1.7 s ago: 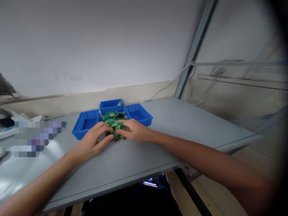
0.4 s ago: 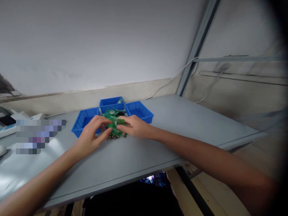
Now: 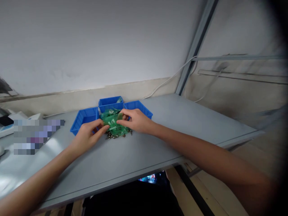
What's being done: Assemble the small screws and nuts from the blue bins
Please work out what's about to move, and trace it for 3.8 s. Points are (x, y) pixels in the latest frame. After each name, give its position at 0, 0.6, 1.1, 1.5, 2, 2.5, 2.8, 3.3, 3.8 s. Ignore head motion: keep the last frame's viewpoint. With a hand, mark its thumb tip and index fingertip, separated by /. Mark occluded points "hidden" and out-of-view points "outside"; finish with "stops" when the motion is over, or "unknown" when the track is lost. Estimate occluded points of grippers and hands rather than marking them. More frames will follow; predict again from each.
left hand: (109, 127)/(103, 133) (108, 127)/(104, 131) (107, 124)/(104, 121) (104, 124)/(106, 118) (105, 124)/(106, 125) (113, 132)/(113, 132) (114, 132)/(112, 130) (109, 127)/(113, 127) (109, 126)/(106, 118)
right hand: (118, 122)/(120, 121) (119, 120)/(122, 120) (119, 120)/(118, 118) (120, 118)/(116, 115) (119, 119)/(119, 121) (116, 126)/(118, 119) (118, 132)/(117, 128) (115, 134)/(113, 124) (117, 121)/(116, 121)

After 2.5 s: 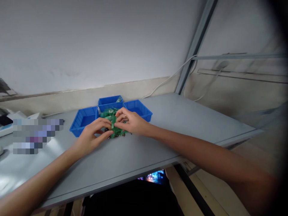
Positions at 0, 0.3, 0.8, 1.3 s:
left hand: (112, 131)/(112, 131) (113, 131)/(111, 130) (108, 126)/(112, 126) (108, 125)/(105, 118)
right hand: (116, 125)/(117, 118) (117, 131)/(116, 127) (114, 133)/(112, 123) (116, 120)/(115, 120)

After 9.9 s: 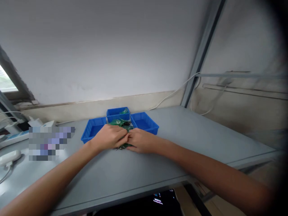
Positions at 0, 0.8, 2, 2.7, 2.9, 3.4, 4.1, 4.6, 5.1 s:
left hand: (128, 133)/(122, 137) (110, 131)/(110, 133) (119, 140)/(115, 145) (122, 143)/(117, 144) (121, 142)/(116, 145) (117, 141)/(115, 144) (120, 146)/(115, 144) (123, 143)/(114, 150) (124, 137)/(118, 140)
right hand: (127, 147)/(123, 144) (126, 145)/(126, 144) (126, 141)/(125, 143) (126, 140)/(126, 141) (125, 145)/(124, 141) (127, 139)/(127, 141) (128, 130)/(126, 130) (129, 129)/(128, 128) (127, 131)/(127, 129)

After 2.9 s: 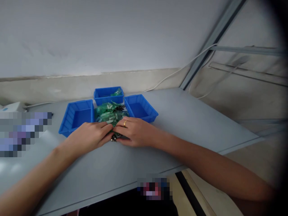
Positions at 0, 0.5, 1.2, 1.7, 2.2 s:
left hand: (112, 134)/(106, 136) (107, 132)/(105, 135) (111, 138)/(105, 136) (115, 140)/(103, 146) (116, 131)/(108, 133)
right hand: (117, 138)/(116, 132) (119, 130)/(119, 132) (121, 123)/(119, 122) (122, 121)/(121, 119) (120, 123)/(120, 121)

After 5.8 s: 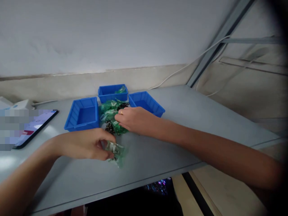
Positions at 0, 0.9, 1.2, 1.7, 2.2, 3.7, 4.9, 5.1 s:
small green plastic bag: (116, 152) (121, 129) (120, 130) (121, 130) (124, 139) stops
left hand: (111, 150)/(109, 153) (122, 133)/(114, 138) (118, 130)/(113, 140) (118, 134)/(115, 140) (120, 142)/(116, 149) (120, 145)/(121, 145) (122, 144)/(124, 144) (122, 143)/(122, 146)
right hand: (121, 120)/(122, 122) (129, 136)/(120, 128) (124, 136)/(124, 133) (128, 133)/(138, 141) (132, 142)/(136, 141) (127, 147)/(129, 146) (126, 146)/(133, 144) (125, 143)/(136, 144)

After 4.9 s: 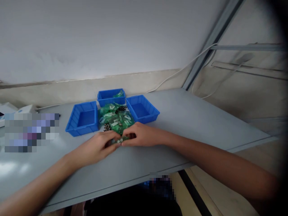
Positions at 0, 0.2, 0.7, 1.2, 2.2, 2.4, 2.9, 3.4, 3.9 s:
small green plastic bag: (121, 140) (120, 139) (119, 141) (120, 140) (119, 134) (120, 134) (119, 132) (119, 133) (121, 137)
left hand: (119, 144)/(121, 144) (118, 142)/(118, 146) (118, 144)/(120, 144) (118, 144)/(120, 144) (118, 139)/(118, 140) (119, 137)/(119, 138) (118, 137)/(112, 144) (116, 136)/(108, 147) (115, 139)/(109, 153)
right hand: (122, 145)/(129, 144) (121, 143)/(132, 143) (122, 147)/(133, 144) (124, 145)/(133, 146) (126, 133)/(125, 139) (126, 135)/(128, 139) (122, 137)/(132, 141) (124, 136)/(130, 142) (125, 138)/(138, 137)

